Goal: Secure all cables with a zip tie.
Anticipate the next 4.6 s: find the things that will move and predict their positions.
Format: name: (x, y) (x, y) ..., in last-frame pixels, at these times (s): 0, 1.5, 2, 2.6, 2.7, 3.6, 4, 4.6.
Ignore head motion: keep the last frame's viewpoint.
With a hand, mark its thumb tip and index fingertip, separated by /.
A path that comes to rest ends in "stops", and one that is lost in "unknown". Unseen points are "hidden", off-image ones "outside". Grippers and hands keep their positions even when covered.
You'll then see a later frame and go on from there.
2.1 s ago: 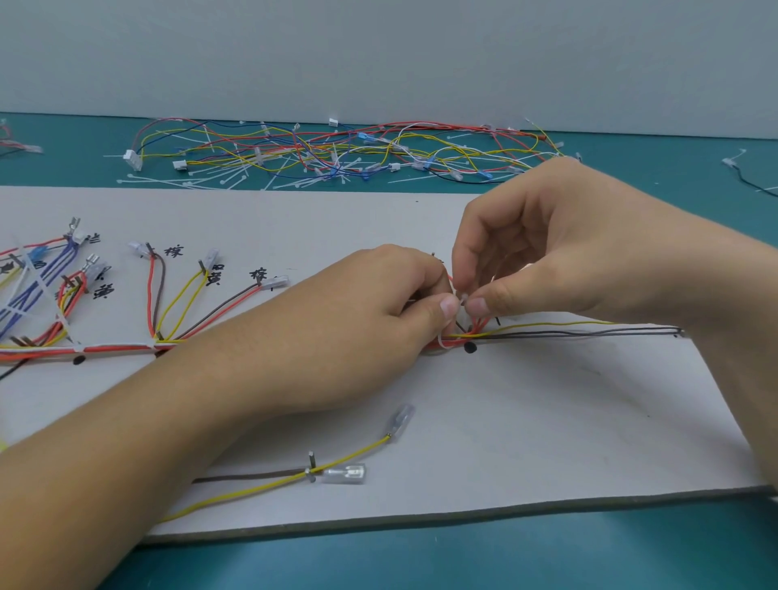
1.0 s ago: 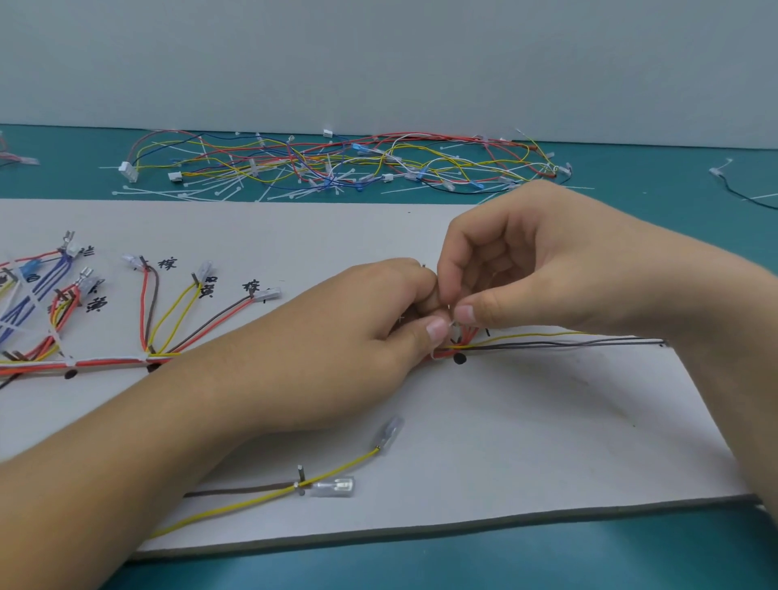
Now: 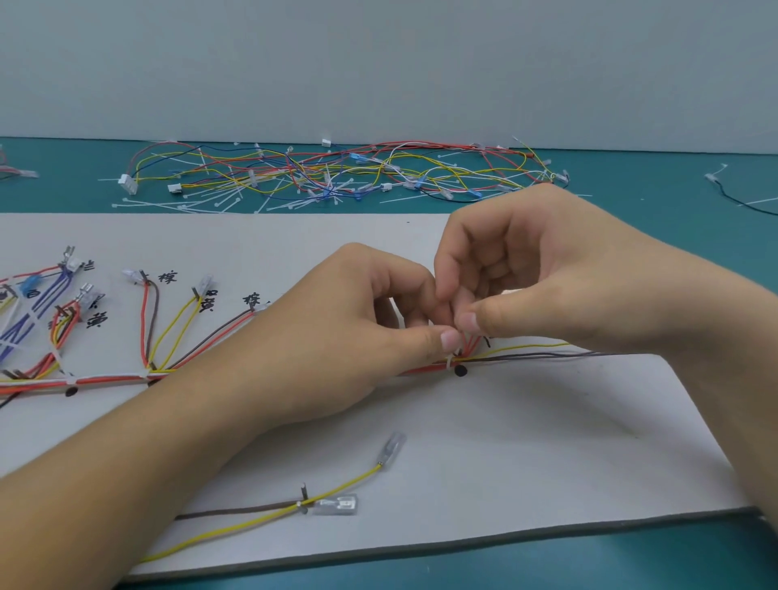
multicolored wire harness: (152, 376) (108, 382) (320, 371) (324, 368) (324, 369) (372, 321) (372, 319) (375, 341)
white wiring layout board: (340, 393) (340, 393) (276, 372) (275, 369) (276, 371) (433, 314) (430, 316) (421, 332)
white zip tie: (452, 349) (455, 318) (443, 329) (443, 329) (443, 329) (443, 329) hidden hidden
left hand: (462, 335)/(452, 343) (441, 385)/(448, 324) (329, 391)/(334, 359) (321, 362)/(321, 328) (315, 360)/(306, 334) (340, 322)/(342, 285) (327, 324)/(320, 315) (327, 353)/(327, 334)
right hand: (478, 311)/(446, 290) (454, 266)/(434, 248) (448, 279)/(417, 286) (424, 264)/(420, 274) (425, 263)/(421, 273) (523, 233)/(519, 244) (468, 302)/(473, 314) (478, 321)/(481, 320)

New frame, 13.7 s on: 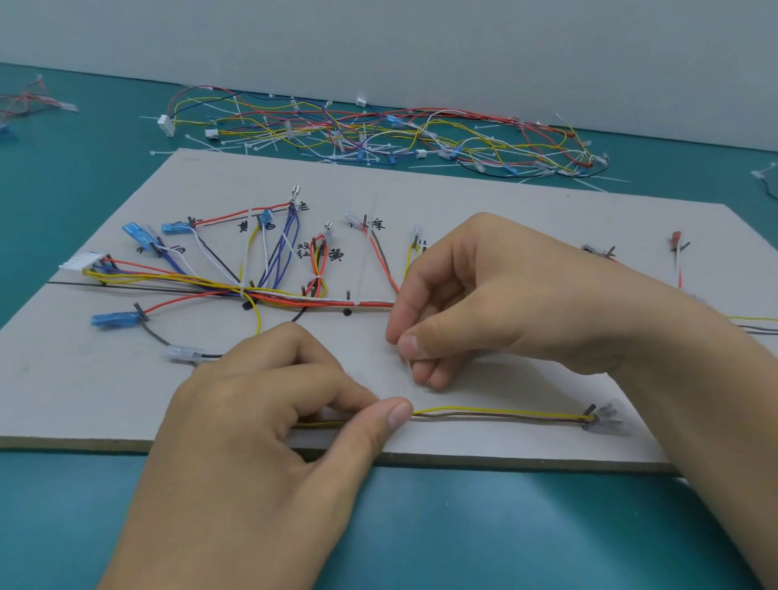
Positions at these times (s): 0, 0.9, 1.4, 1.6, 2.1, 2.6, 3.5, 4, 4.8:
white zip tie: (407, 366) (400, 371) (397, 367) (397, 368) (394, 379) (400, 396) (405, 412) (409, 387) (406, 408)
left hand: (403, 392)/(378, 397) (395, 377)/(378, 403) (393, 376)/(377, 410) (392, 375)/(379, 408) (402, 397)/(385, 421) (406, 404)/(380, 435) (406, 389)/(373, 434) (410, 382)/(373, 419) (408, 454)/(388, 453)
right hand: (417, 351)/(408, 350) (415, 365)/(400, 359) (409, 367)/(394, 358) (409, 364)/(391, 356) (408, 374)/(391, 367) (416, 386)/(401, 382) (415, 390)/(401, 387) (418, 378)/(408, 370) (431, 381)/(419, 374)

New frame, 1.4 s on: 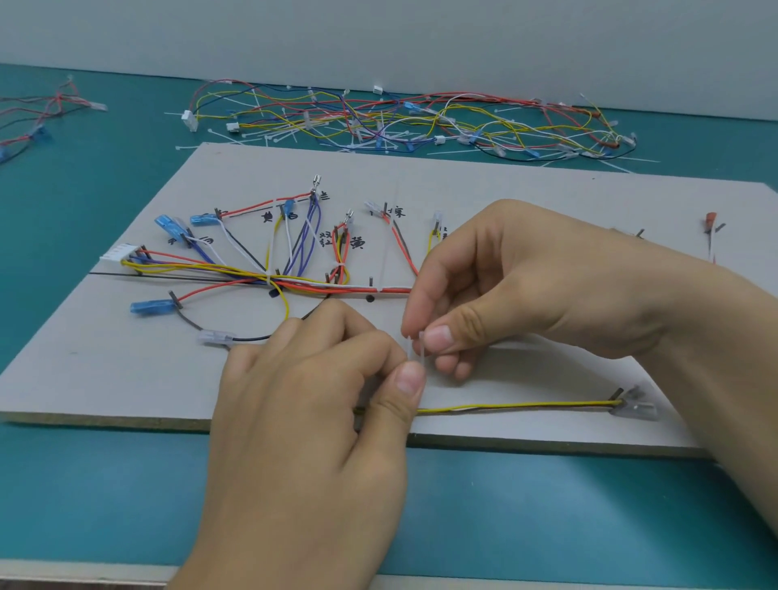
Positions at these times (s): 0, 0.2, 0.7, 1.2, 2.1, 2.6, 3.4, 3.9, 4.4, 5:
white zip tie: (422, 349) (421, 350) (419, 358) (424, 375) (428, 394) (429, 374) (426, 386) (415, 387) (428, 352) (433, 351)
left hand: (418, 358)/(402, 392) (417, 358)/(404, 390) (426, 378)/(409, 402) (430, 385)/(405, 416) (431, 371)/(399, 414) (434, 364)/(398, 400) (433, 434)/(413, 433) (373, 422)/(393, 407) (438, 367)/(425, 377) (452, 375)/(443, 354)
right hand: (432, 351)/(417, 341) (432, 348)/(414, 340) (431, 357)/(415, 350) (439, 370)/(425, 365) (438, 374)/(425, 371) (441, 361)/(431, 353) (454, 364)/(443, 357) (445, 365)/(436, 358) (446, 354)/(432, 328) (446, 337)/(443, 295)

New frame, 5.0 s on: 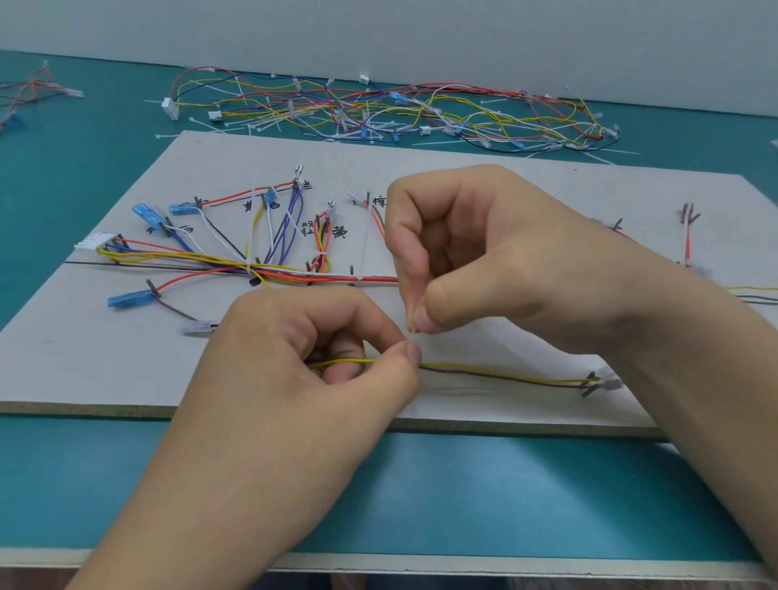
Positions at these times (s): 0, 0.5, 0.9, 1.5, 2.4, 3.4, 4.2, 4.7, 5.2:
multicolored wire harness: (389, 280) (415, 281) (415, 280) (413, 281) (409, 281) (447, 282) (451, 273) stops
white zip tie: (412, 338) (411, 322) (412, 321) (457, 306) stops
left hand: (426, 357)/(419, 339) (420, 393)/(404, 373) (413, 393)/(390, 381) (354, 306)/(353, 272) (299, 286)/(299, 263) (290, 291)/(305, 240) (273, 262)/(300, 242) (164, 239)/(179, 196) (161, 223)/(170, 251)
right hand: (423, 322)/(418, 280) (443, 260)/(451, 218) (445, 248)/(483, 199) (430, 253)/(431, 265) (423, 277)/(431, 275) (445, 288)/(468, 278) (455, 261)/(481, 274) (452, 265)/(471, 272) (467, 265)/(472, 276)

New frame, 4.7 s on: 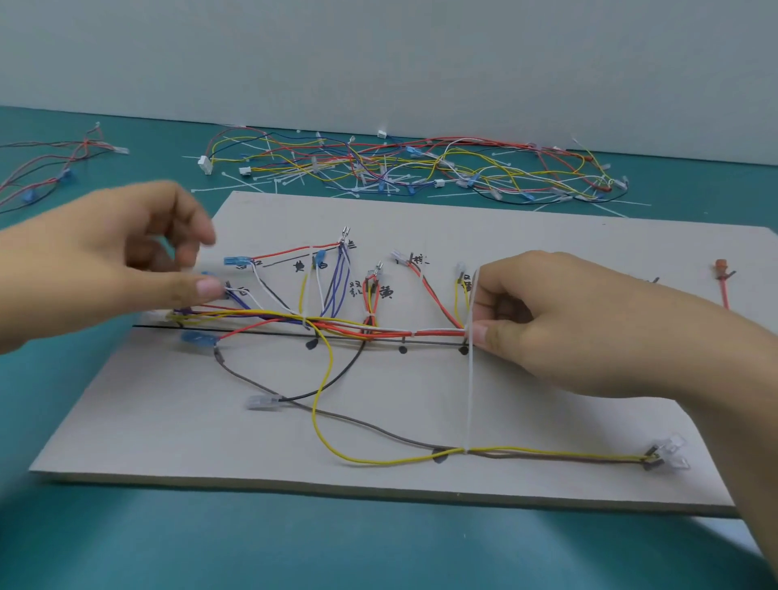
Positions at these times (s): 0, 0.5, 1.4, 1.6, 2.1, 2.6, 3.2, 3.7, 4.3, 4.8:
multicolored wire harness: (464, 333) (465, 336) (452, 337) (450, 336) (445, 336) (437, 337) (457, 277) (458, 235) (445, 355) (438, 360)
white zip tie: (702, 342) (702, 342) (702, 342) (702, 342) hidden hidden hidden hidden hidden (724, 315)
white zip tie: (470, 365) (470, 365) (462, 381) (461, 381) (462, 377) (482, 427) (511, 386) (518, 359) (504, 420) (496, 426)
left hand: (200, 305)/(212, 256) (198, 289)/(201, 306) (253, 263)/(272, 257) (272, 283)/(281, 285) (308, 310)/(270, 298) (328, 248)/(269, 242) (333, 225)/(269, 241) (338, 224)/(278, 240) (396, 346)/(377, 329) (355, 327)/(359, 328)
right hand: (466, 325)/(485, 332) (480, 325)/(486, 336) (458, 295)/(445, 298) (458, 293)/(444, 299) (452, 301)/(437, 305) (397, 338)/(423, 338) (454, 287)/(456, 267) (513, 236)/(525, 254) (451, 353)/(478, 339) (471, 339)/(492, 332)

